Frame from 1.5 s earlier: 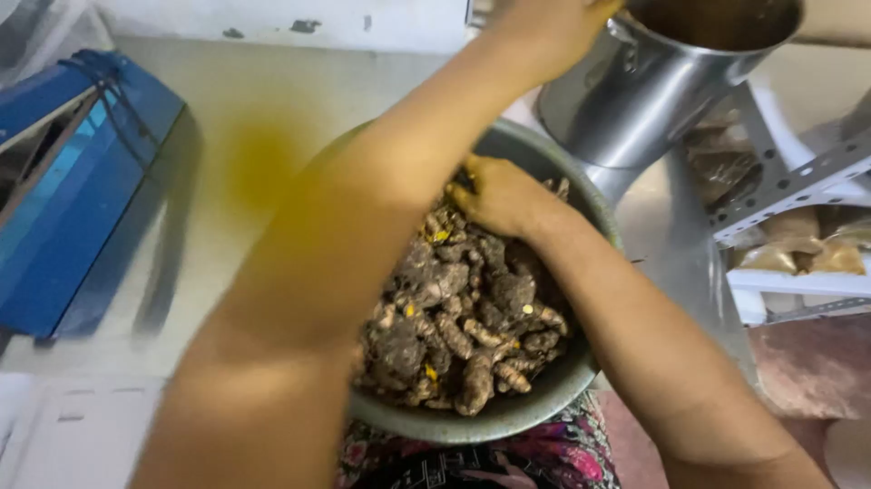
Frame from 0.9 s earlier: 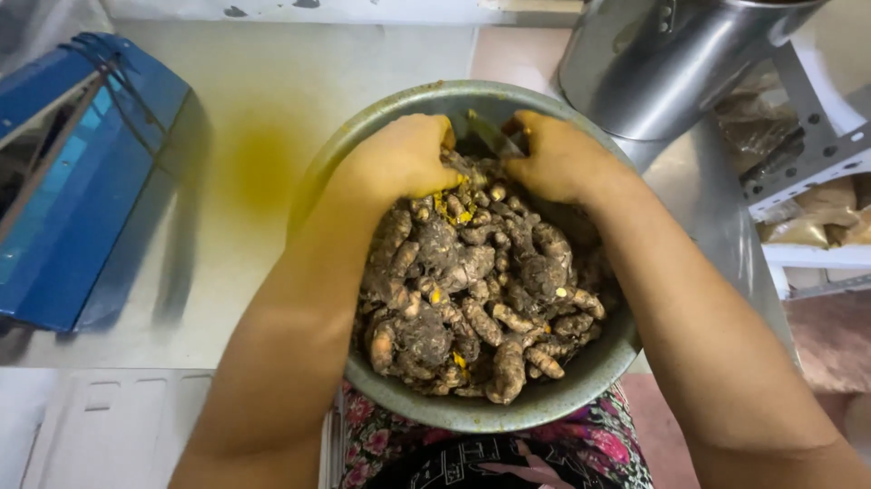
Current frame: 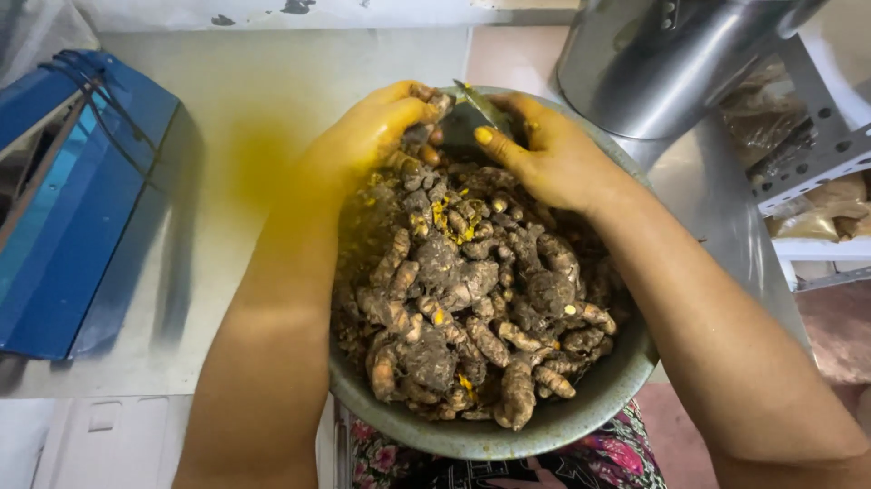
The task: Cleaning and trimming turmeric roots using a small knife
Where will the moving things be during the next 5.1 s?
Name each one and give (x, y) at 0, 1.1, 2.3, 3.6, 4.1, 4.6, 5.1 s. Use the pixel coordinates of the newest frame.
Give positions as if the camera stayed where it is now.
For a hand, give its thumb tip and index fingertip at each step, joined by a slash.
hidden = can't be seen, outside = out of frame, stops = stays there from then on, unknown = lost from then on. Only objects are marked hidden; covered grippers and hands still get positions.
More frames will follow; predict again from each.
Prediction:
small knife: (485, 109) (449, 132) (453, 120) (457, 94) (456, 108) (456, 114) (454, 114)
turmeric root: (427, 114) (449, 109) (455, 106) (452, 122) stops
left hand: (431, 114)/(445, 116) (445, 143)/(470, 96) (446, 139)/(474, 95) (456, 133)/(475, 110) (450, 147)/(470, 124) (447, 155)/(464, 138) (445, 157)/(466, 136)
right hand: (480, 137)/(482, 106) (452, 144)/(469, 66) (462, 139)/(475, 58) (473, 117)/(466, 66) (470, 128)/(472, 63) (469, 133)/(458, 86) (471, 134)/(457, 79)

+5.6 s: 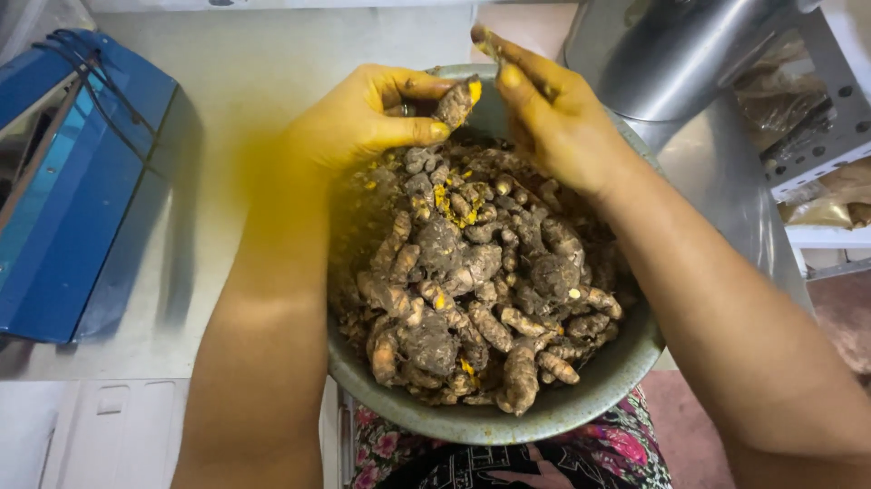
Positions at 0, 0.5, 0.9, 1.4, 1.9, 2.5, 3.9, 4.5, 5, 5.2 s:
small knife: (498, 57) (453, 97) (458, 80) (492, 47) (463, 92) (458, 77) (446, 106) (439, 106) (437, 103) (448, 92)
turmeric root: (457, 102) (448, 105) (447, 100) (441, 99) (450, 97) (450, 87) (437, 76) (433, 75) (444, 68) (446, 69)
left hand: (447, 136)/(466, 95) (441, 133)/(457, 99) (447, 130)/(454, 93) (444, 131)/(448, 87) (450, 101)/(458, 74) (451, 105)/(447, 77) (424, 82)/(452, 50) (428, 41)/(440, 57) (432, 25)/(456, 50) (434, 27)/(468, 43)
right hand: (501, 82)/(478, 44) (469, 121)/(463, 52) (474, 104)/(461, 62) (502, 76)/(470, 53) (472, 110)/(472, 39) (472, 102)/(463, 54) (461, 129)/(461, 58) (454, 133)/(463, 45) (453, 122)/(475, 27) (459, 113)/(467, 25)

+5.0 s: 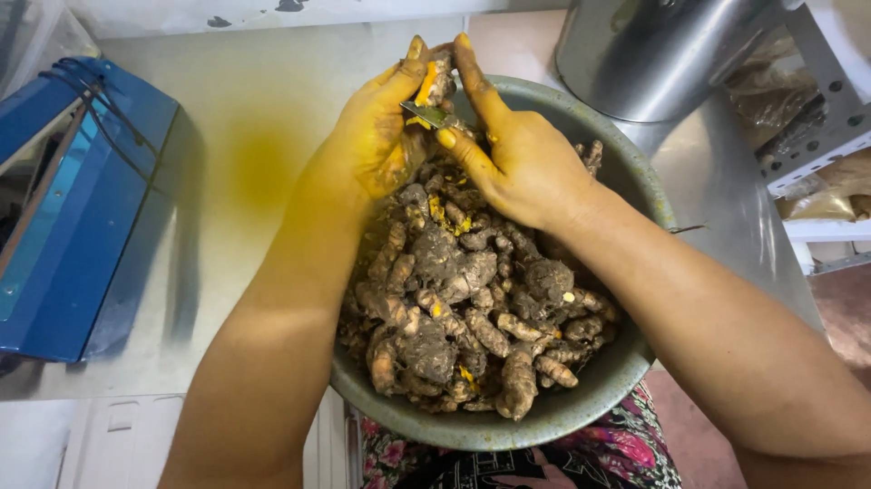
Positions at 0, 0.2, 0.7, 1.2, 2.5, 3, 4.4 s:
small knife: (429, 115) (438, 105) (430, 110) (437, 84) (435, 88) (470, 47) (456, 71)
turmeric root: (434, 82) (436, 82) (434, 84) (437, 97) (446, 73) (459, 92) (460, 80)
left hand: (420, 41)/(445, 63) (423, 42)/(457, 55) (418, 40)/(454, 47) (433, 59)/(455, 61) (441, 52)/(469, 48) (451, 58)/(479, 66) (458, 73)/(469, 73)
right hand: (445, 134)/(463, 41) (450, 125)/(453, 40) (446, 129)/(452, 41) (456, 114)/(443, 50) (452, 111)/(483, 17) (482, 78)/(482, 15) (472, 95)/(486, 22)

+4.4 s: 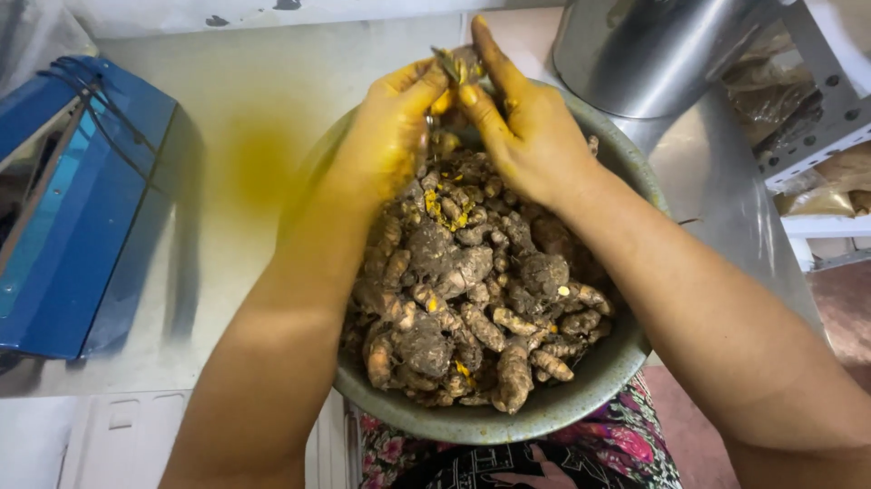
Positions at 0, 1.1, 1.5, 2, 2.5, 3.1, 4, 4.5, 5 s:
small knife: (450, 67) (440, 82) (441, 78) (444, 77) (445, 72) (465, 47) (460, 50) (440, 92) (432, 98)
turmeric root: (455, 76) (452, 72) (454, 72) (455, 74) (459, 80) (462, 85) (457, 90) (434, 83) (434, 83)
left hand: (453, 70)/(464, 69) (438, 87)/(446, 57) (445, 86)/(451, 64) (445, 90)/(450, 65) (445, 92)/(449, 74) (453, 93)/(456, 73) (452, 93)/(456, 76) (423, 55)/(435, 79) (419, 52)/(423, 75)
right hand: (467, 91)/(480, 18) (459, 105)/(475, 24) (465, 96)/(468, 31) (461, 99)/(472, 28) (461, 102)/(470, 33) (475, 81)/(471, 29) (471, 82)/(463, 47) (462, 109)/(454, 59) (449, 117)/(448, 63)

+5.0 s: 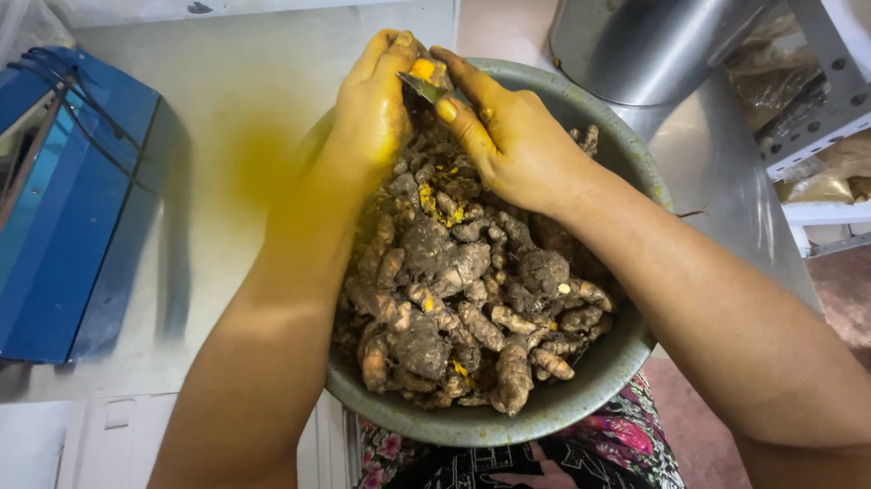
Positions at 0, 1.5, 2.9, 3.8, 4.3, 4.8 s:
small knife: (425, 88) (426, 80) (412, 101) (403, 126) (426, 92) (402, 125)
turmeric root: (426, 72) (419, 91) (413, 78) (399, 103) (405, 99) (396, 91)
left hand: (410, 39)/(415, 64) (412, 49)/(419, 66) (381, 21)/(409, 73) (405, 33)/(407, 94) (382, 12)/(412, 71) (374, 12)/(399, 75)
right hand: (443, 108)/(441, 51) (444, 104)/(426, 48) (434, 120)/(421, 47) (428, 142)/(404, 73) (440, 114)/(423, 55) (428, 139)/(405, 63)

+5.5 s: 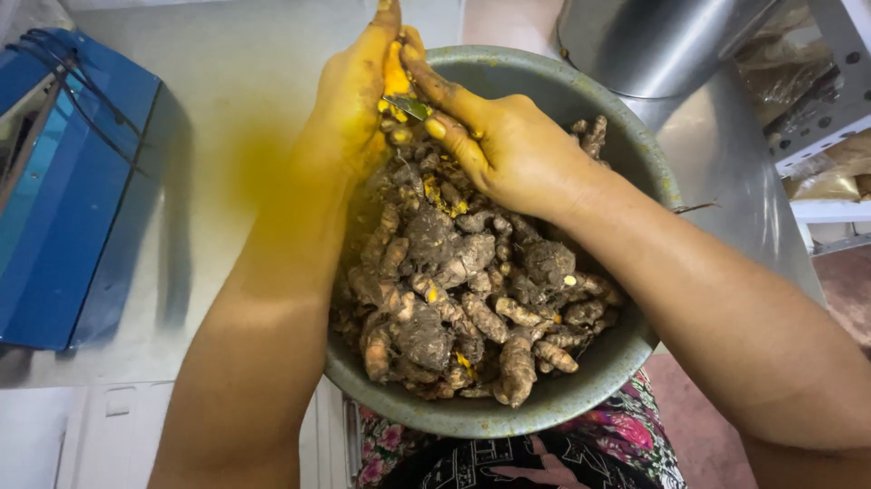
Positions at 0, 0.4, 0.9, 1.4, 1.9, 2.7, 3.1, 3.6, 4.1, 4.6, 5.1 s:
small knife: (410, 107) (417, 84) (451, 39) (439, 55) (465, 31) (444, 64) (433, 69) (435, 75) (432, 74) (436, 52) (438, 54)
turmeric root: (396, 79) (402, 71) (434, 47) (440, 42) (444, 56) (448, 59) (447, 55) (447, 57) (445, 56) (453, 52) (443, 70)
left hand: outside/(410, 53) outside/(411, 33) (413, 1)/(429, 41) (420, 2)/(459, 8) (430, 13)/(443, 20) (431, 13)/(469, 51) (433, 31)/(458, 46) (430, 28)/(449, 30) (430, 27)/(447, 28) (438, 25)/(449, 51) (433, 46)/(449, 49)
right hand: (433, 127)/(408, 63) (442, 109)/(418, 50) (467, 68)/(453, 14) (460, 78)/(451, 14) (481, 56)/(471, 4) (461, 81)/outside (453, 86)/(456, 22) (457, 93)/(459, 12) (451, 91)/(457, 18) (458, 71)/(462, 18) (460, 74)/(454, 26)

